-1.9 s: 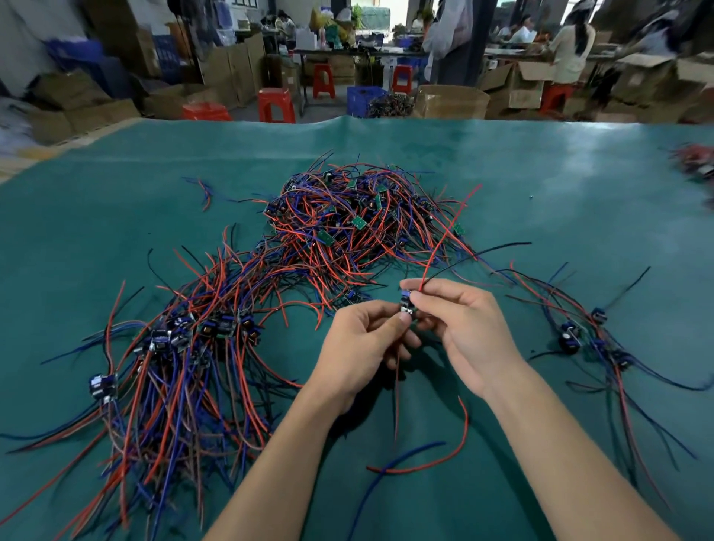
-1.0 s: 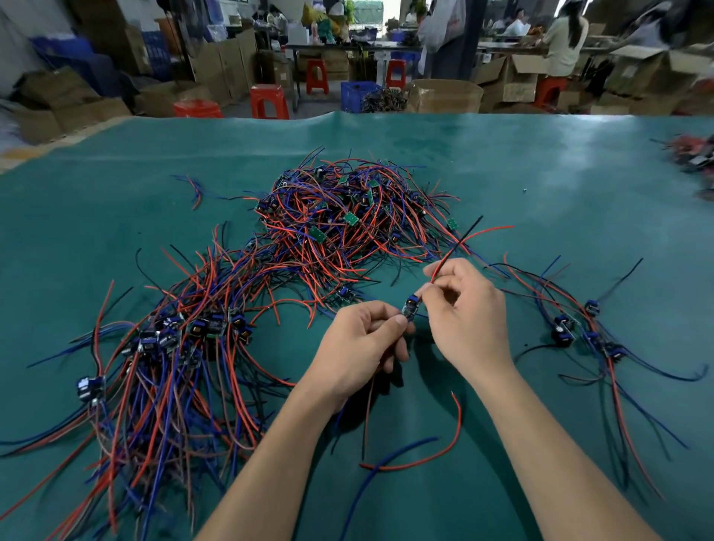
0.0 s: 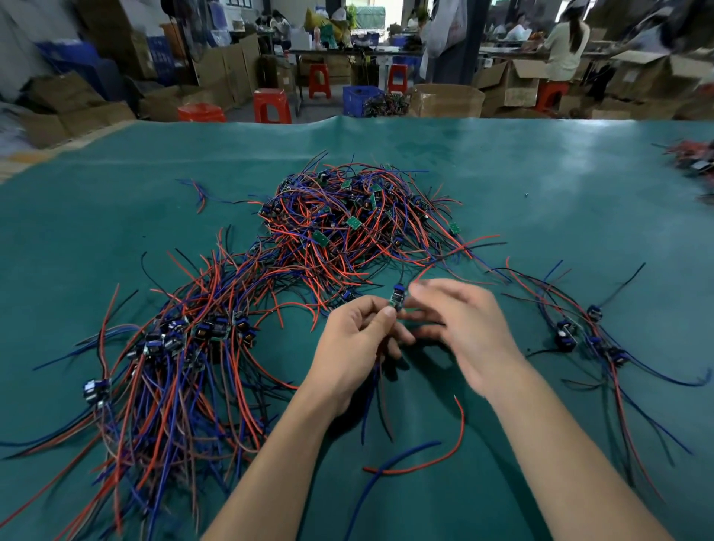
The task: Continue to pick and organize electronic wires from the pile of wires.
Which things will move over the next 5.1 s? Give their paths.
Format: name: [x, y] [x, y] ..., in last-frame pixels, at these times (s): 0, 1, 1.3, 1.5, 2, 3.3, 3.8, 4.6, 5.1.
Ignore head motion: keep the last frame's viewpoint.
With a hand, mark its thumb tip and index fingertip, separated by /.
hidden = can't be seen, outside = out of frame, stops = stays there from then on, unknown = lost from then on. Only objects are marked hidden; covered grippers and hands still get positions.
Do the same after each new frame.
small circuit board with wire leads: [398, 296] [500, 223] [215, 254] [197, 319] stops
small circuit board with wire leads: hidden hidden hidden hidden [429, 235] [413, 423] [412, 309] [419, 313] [423, 318]
left hand: [391, 310]/[401, 320] [404, 328]/[413, 340] [398, 339]/[408, 328] [401, 332]/[411, 334] [401, 331]/[411, 332] [399, 315]/[399, 320] [403, 317]/[414, 320] [409, 319]/[417, 334] [410, 322]/[415, 341]
right hand: [412, 291]/[410, 297] [492, 211]/[496, 216] [202, 222]/[226, 264] [304, 234]/[305, 240] [432, 237]/[421, 231] [390, 401]/[386, 398] [414, 292]/[414, 289] [416, 294]/[407, 287] [440, 278]/[439, 283]

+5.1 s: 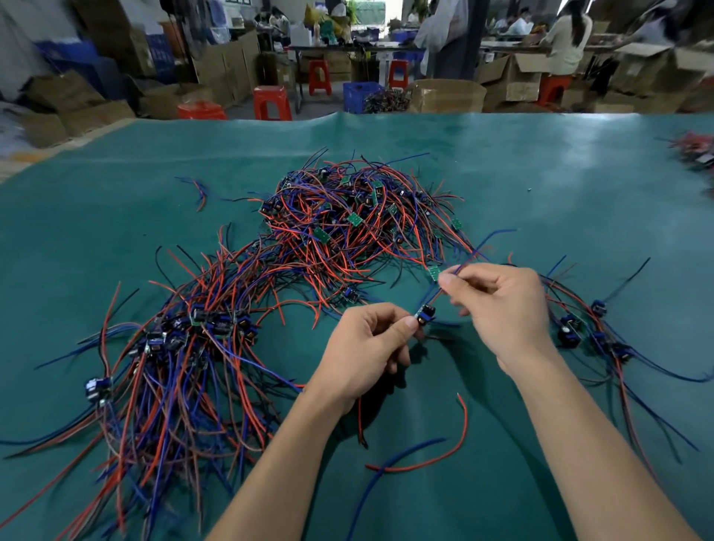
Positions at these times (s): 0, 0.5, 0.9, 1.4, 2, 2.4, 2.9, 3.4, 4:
small circuit board with wire leads: [425, 315] [419, 309] [406, 307] [471, 269] [533, 167] [208, 327] [208, 327] hidden hidden
small circuit board with wire leads: [434, 272] [434, 272] [434, 272] [434, 272] [434, 272] [434, 272] [437, 263] [434, 267] [404, 299]
left hand: [413, 318]/[417, 337] [406, 314]/[416, 330] [399, 311]/[410, 321] [411, 324]/[424, 338] [404, 326]/[417, 338] [394, 336]/[414, 338] [396, 323]/[397, 320] [383, 288]/[405, 314] [404, 315]/[408, 333]
right hand: [442, 274]/[442, 279] [548, 250]/[543, 254] [406, 296]/[405, 300] [471, 261]/[473, 267] [548, 154]/[536, 155] [232, 248]/[270, 275] [435, 266]/[437, 252] [445, 262]/[420, 244] [410, 290]/[408, 286]

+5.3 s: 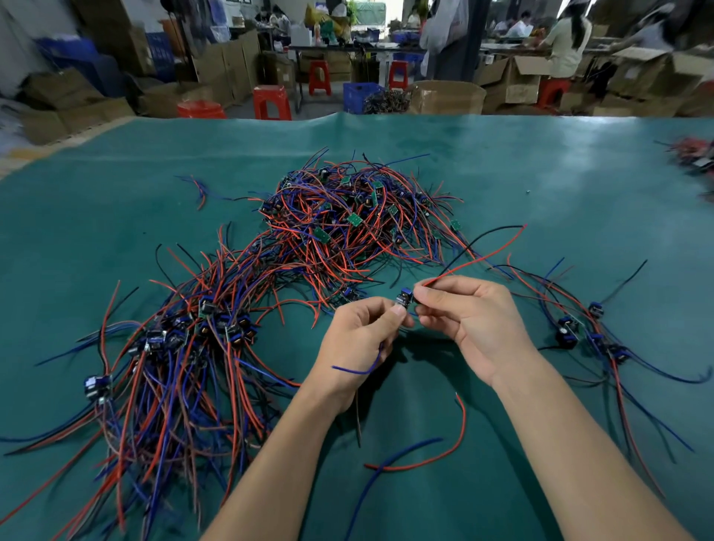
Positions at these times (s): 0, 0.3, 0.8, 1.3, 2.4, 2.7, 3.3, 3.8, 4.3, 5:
small circuit board with wire leads: [405, 298] [409, 302] [414, 304] [423, 310] [496, 256] [554, 202] hidden hidden hidden hidden
small circuit board with wire leads: [354, 220] [354, 220] [354, 220] [354, 220] [354, 220] [354, 220] [363, 219] [370, 219] [378, 257] [365, 293]
left hand: [400, 306]/[409, 327] [403, 309]/[411, 328] [404, 309]/[413, 332] [413, 314]/[421, 337] [420, 329]/[432, 344] [412, 331]/[425, 344] [409, 330]/[423, 335] [406, 333]/[421, 334] [382, 295]/[396, 302] [378, 293]/[379, 316]
right hand: [417, 295]/[416, 293] [419, 292]/[422, 296] [424, 292]/[427, 290] [523, 258]/[526, 257] [499, 250]/[505, 252] [560, 188]/[561, 194] [341, 235]/[339, 237] [420, 229]/[410, 226] [424, 307]/[411, 307] [434, 339]/[429, 353]

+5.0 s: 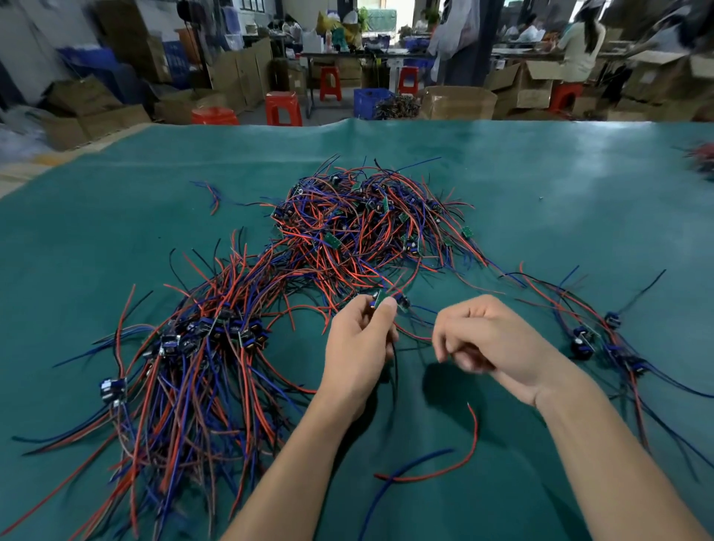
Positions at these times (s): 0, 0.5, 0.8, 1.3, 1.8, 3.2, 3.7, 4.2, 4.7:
small circuit board with wire leads: [376, 300] [407, 304] [420, 318] [420, 324] [422, 325] [562, 277] [547, 297] stops
small circuit board with wire leads: [402, 301] [402, 301] [402, 301] [402, 301] [402, 301] [402, 301] [402, 301] [402, 301] [420, 267]
short red wire: hidden [412, 405] [422, 406] [421, 402] [403, 413] [396, 417] [423, 408] [462, 384] [463, 395]
left hand: [390, 300]/[390, 323] [420, 312]/[418, 321] [431, 331]/[433, 333] [422, 333]/[429, 321] [425, 329]/[425, 319] [424, 326]/[427, 335] [430, 329]/[428, 327] [406, 306]/[413, 316] [398, 324]/[411, 321]
right hand: [447, 348]/[441, 362] [424, 284]/[419, 315] [422, 306]/[418, 305] [419, 313]/[412, 314] [423, 326]/[419, 319] [581, 247]/[589, 255] [601, 274]/[628, 288] [435, 348]/[457, 359] [415, 273]/[428, 278]

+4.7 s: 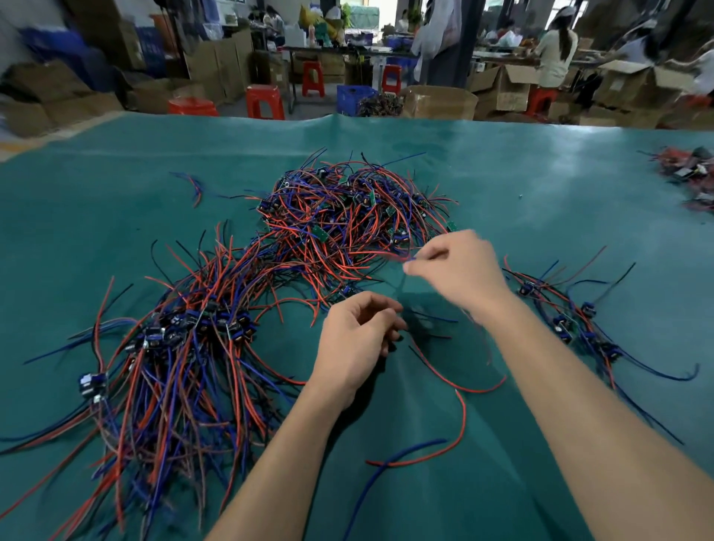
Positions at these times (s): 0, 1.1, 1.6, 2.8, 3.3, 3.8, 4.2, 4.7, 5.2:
small circuit board with wire leads: [408, 259] [396, 296] [417, 303] [551, 237] [208, 295] [184, 322] stops
small circuit board with wire leads: hidden [415, 244] [415, 244] [415, 244] [415, 244] [418, 242] [421, 241] [438, 258] [483, 232]
left hand: [386, 316]/[399, 313] [393, 296]/[410, 304] [403, 319]/[415, 328] [408, 331]/[419, 337] [391, 323]/[396, 316] [387, 322]/[397, 310] [385, 323]/[398, 313] [384, 324]/[397, 313] [384, 313]/[397, 313]
right hand: [402, 266]/[415, 271] [394, 284]/[388, 288] [456, 258]/[460, 273] [532, 240]/[530, 243] [214, 267]/[243, 283] [424, 259]/[415, 247] [435, 254]/[422, 240] [449, 246]/[436, 249] [481, 229]/[487, 217]

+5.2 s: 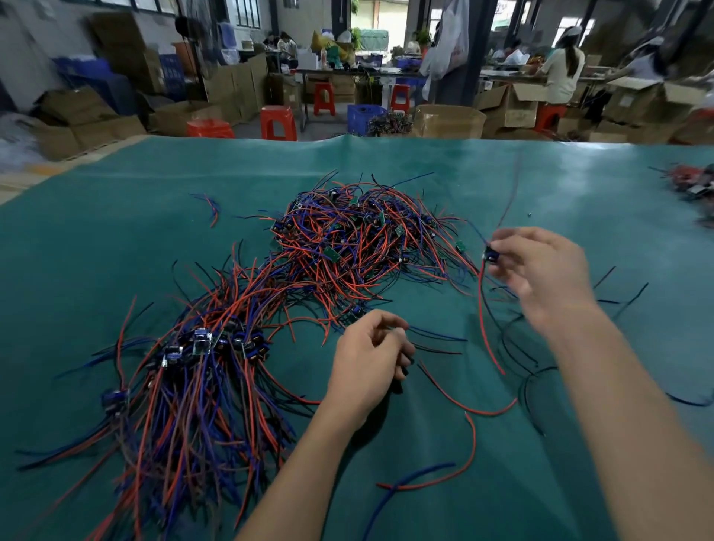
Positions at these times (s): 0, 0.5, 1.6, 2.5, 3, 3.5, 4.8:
small circuit board with wire leads: [491, 254] [418, 324] [408, 320] [370, 230] hidden hidden hidden
small circuit board with wire leads: hidden hidden hidden hidden [392, 255] [458, 233] [427, 328]
left hand: [394, 333]/[407, 334] [409, 330]/[419, 333] [404, 324]/[416, 330] [412, 346]/[422, 349] [405, 344]/[418, 336] [404, 342]/[414, 335] [415, 334]/[428, 348]
right hand: [489, 251]/[495, 239] [414, 314]/[412, 308] [407, 313]/[409, 315] [369, 223]/[365, 239] [395, 261]/[389, 258] [452, 231]/[454, 226] [432, 303]/[433, 309]

